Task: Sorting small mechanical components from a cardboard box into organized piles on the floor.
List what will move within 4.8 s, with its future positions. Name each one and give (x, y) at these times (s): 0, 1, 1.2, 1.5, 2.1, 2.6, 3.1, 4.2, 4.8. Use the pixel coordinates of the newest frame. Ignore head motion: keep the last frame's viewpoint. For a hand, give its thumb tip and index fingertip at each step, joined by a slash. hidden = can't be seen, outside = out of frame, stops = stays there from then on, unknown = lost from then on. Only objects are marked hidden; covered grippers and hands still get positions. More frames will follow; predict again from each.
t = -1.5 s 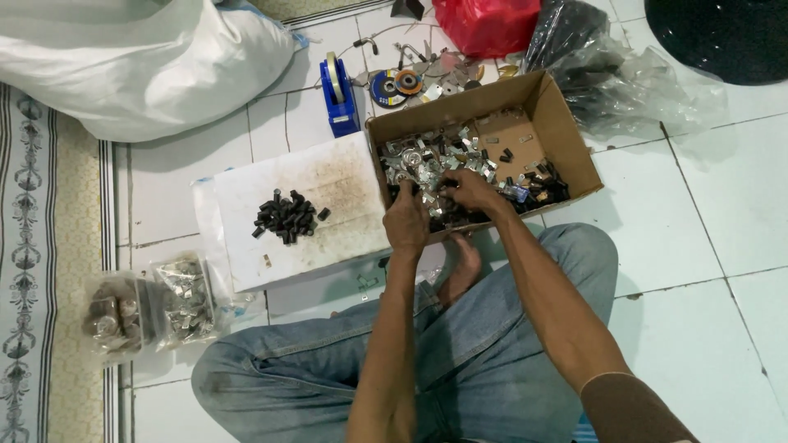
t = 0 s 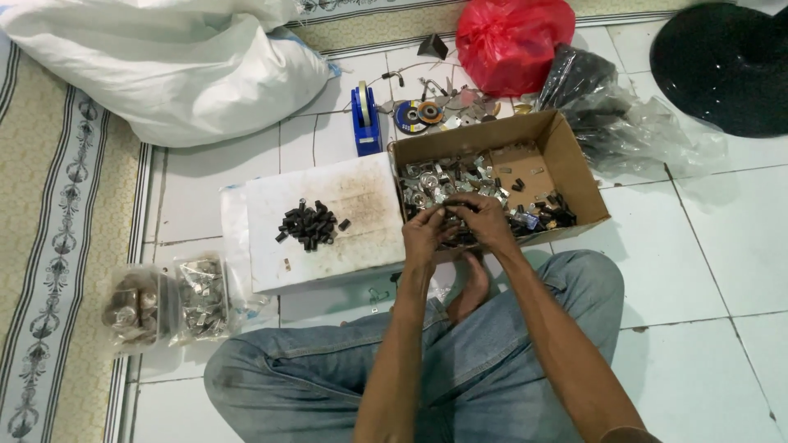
right hand: (453, 213)/(447, 202) (455, 208)/(447, 199) (454, 212)/(447, 203) (458, 211)/(451, 199) (452, 211)/(443, 202) (456, 209)/(444, 201) (453, 211)/(444, 206) (467, 206)/(467, 196) (482, 197)/(486, 190)

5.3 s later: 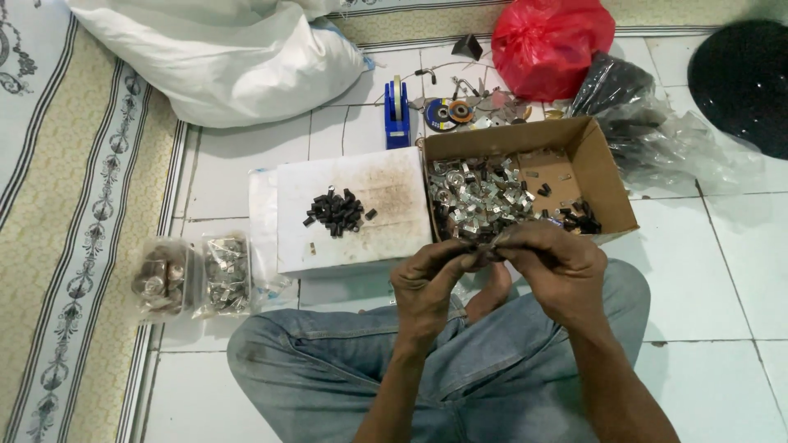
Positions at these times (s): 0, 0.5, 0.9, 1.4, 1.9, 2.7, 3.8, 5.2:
small black component: (484, 251) (468, 260) (471, 263) (462, 258) (457, 255) (450, 252) (438, 255) (441, 263)
left hand: (474, 257)/(467, 243) (469, 270)/(464, 256) (472, 275)/(467, 263) (464, 266)/(459, 252) (460, 263)/(455, 253) (453, 262)/(448, 249) (438, 260)/(437, 252) (442, 271)/(438, 263)
right hand: (504, 249)/(505, 240) (486, 261)/(486, 251) (485, 263)/(484, 256) (476, 252)/(475, 247) (470, 249)/(465, 244) (459, 246)/(454, 246) (449, 253)/(434, 253) (459, 263)/(453, 262)

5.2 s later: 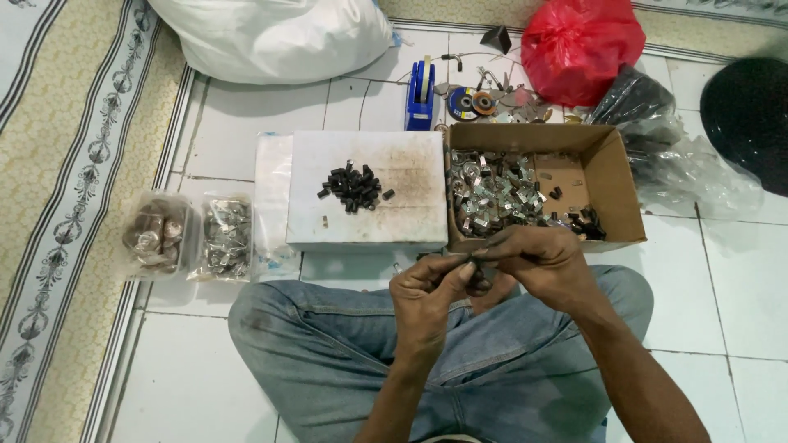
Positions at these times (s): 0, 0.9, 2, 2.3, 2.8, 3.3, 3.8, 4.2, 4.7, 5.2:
small black component: (473, 257) (462, 250) (336, 189) hidden hidden hidden hidden hidden hidden hidden
left hand: (474, 266)/(468, 257) (462, 258)/(458, 251) (349, 189)/(335, 183) (440, 194)/(434, 182) (458, 225)/(465, 218) (456, 226)/(458, 223) (467, 229)/(467, 204) (478, 226)/(478, 210) (475, 235)/(479, 230) (463, 229)/(463, 238)
right hand: (491, 259)/(486, 258) (477, 257)/(469, 245) (482, 226)/(478, 212) (528, 207)/(525, 198) (501, 227)/(500, 219) (498, 221)/(496, 212) (493, 221)/(494, 207) (492, 217)/(496, 209) (498, 221)/(495, 214) (531, 222)/(529, 210)

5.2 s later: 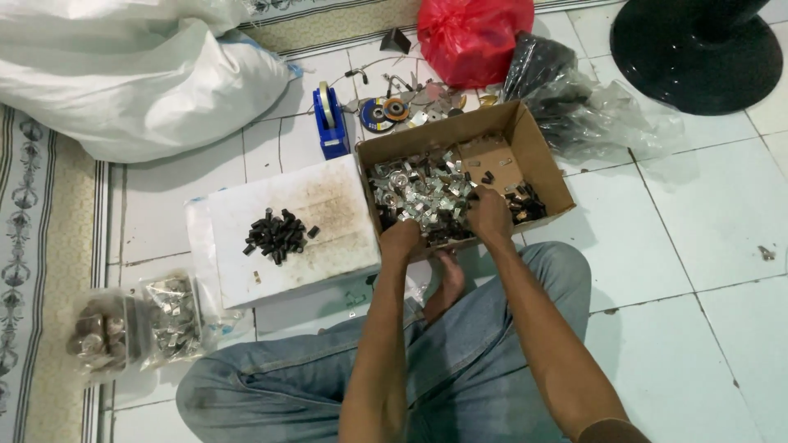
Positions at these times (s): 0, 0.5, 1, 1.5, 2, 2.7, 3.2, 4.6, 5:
small dark component with metal clip: hidden hidden hidden hidden hidden (448, 199) (439, 196) (430, 207) (429, 211)
left hand: (411, 232)/(414, 240) (443, 229)/(445, 219) (426, 233)/(432, 232) (441, 219)/(443, 217) (435, 224)/(441, 213) (432, 223)/(425, 212) (421, 209)/(421, 198) (431, 222)/(427, 208) (431, 222)/(426, 212)
right hand: (477, 207)/(473, 194) (481, 203)/(477, 198) (480, 205)/(476, 198) (482, 209)/(478, 201) (480, 212)/(473, 202) (449, 204)/(448, 197) (441, 203)/(441, 196) (435, 214)/(436, 205) (436, 213)/(437, 205)

